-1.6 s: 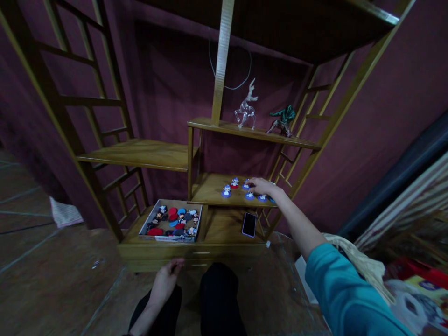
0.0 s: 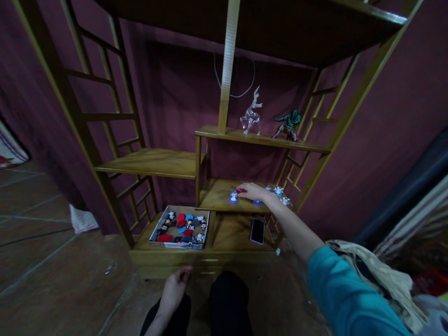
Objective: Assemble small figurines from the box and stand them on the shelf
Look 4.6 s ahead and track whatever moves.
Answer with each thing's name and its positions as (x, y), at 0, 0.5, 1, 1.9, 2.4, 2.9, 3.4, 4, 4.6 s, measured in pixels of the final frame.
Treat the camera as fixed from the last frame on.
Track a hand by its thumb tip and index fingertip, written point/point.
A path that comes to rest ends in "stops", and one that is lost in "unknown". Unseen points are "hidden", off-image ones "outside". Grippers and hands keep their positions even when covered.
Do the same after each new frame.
right hand: (241, 197)/(237, 192) (244, 197)/(240, 194) (244, 197)/(241, 194) (242, 196)/(239, 194) (245, 192)/(242, 189) (258, 198)/(253, 196) (259, 198)/(253, 196) (258, 198)/(252, 196) (264, 198)/(259, 195)

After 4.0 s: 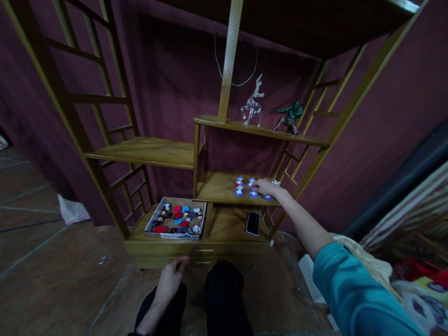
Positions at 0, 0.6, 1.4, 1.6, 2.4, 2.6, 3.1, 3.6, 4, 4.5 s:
left hand: (187, 262)/(189, 261) (187, 263)/(188, 261) (171, 265)/(169, 263) (170, 260)/(167, 258) (154, 227)/(150, 222) (147, 228)/(143, 224) (139, 220)/(135, 217) (137, 219)/(134, 215) (140, 218)/(137, 215) (141, 218)/(140, 214)
right hand: (255, 191)/(249, 189) (261, 191)/(257, 188) (216, 246)/(207, 245) (212, 248)/(203, 246) (187, 235)/(182, 235) (187, 228)/(183, 228) (183, 219)/(177, 219) (191, 233)/(185, 237) (194, 228)/(187, 229) (185, 233)/(175, 230)

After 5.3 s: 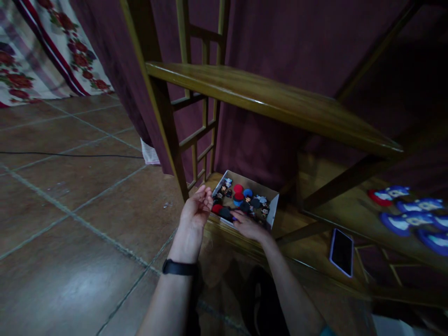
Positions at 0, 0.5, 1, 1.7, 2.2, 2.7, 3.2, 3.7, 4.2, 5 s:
small white figurine with a light blue cap: hidden hidden hidden hidden (258, 201) (258, 201) (251, 209) (240, 202) (221, 194) (223, 196)
round purple-blue figurine base: hidden (245, 214) (245, 214) (245, 214) (245, 214) (245, 214) (240, 212) (236, 210) stops
left hand: (206, 194)/(204, 186) (206, 194)/(204, 186) (205, 194)/(204, 186) (206, 194)/(205, 186) (206, 193)/(205, 186) (205, 193)/(203, 186) (220, 198)/(218, 191) (239, 204)/(236, 199) (220, 196)/(218, 192) (222, 198)/(220, 194)
right hand: (234, 222)/(226, 214) (246, 227)/(238, 228) (261, 207)/(257, 195) (254, 205)/(253, 194) (261, 207)/(255, 202) (259, 224)/(255, 224) (250, 215)/(249, 205) (242, 206)/(241, 196) (237, 211)/(232, 202) (237, 211)/(233, 205)

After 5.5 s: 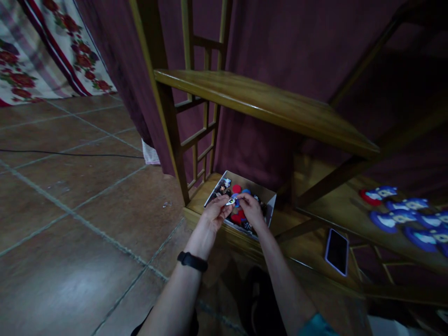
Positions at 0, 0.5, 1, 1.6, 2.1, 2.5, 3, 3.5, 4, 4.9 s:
small white figurine with a light blue cap: (230, 201) (233, 199) (240, 202) (260, 228) (278, 305) (272, 292) (268, 272) (264, 265) (265, 273) (261, 271)
round purple-blue figurine base: (236, 198) (236, 202) (235, 204) (236, 218) (249, 302) (257, 296) (262, 286) (260, 279) stops
left hand: (229, 199)/(227, 197) (235, 202)/(231, 199) (235, 199)/(234, 197) (235, 222)/(231, 219) (247, 317)/(246, 314) (257, 313)/(258, 309) (260, 293)/(259, 290) (258, 284)/(257, 282) (260, 289)/(257, 284) (261, 292)/(255, 283)
right hand: (240, 200)/(236, 198) (237, 202)/(234, 200) (245, 199)/(241, 201) (265, 229)/(262, 227) outside/(281, 305) (280, 319)/(273, 287) (271, 288)/(266, 269) (268, 280)/(264, 263) (269, 283)/(265, 267) (267, 282)/(262, 269)

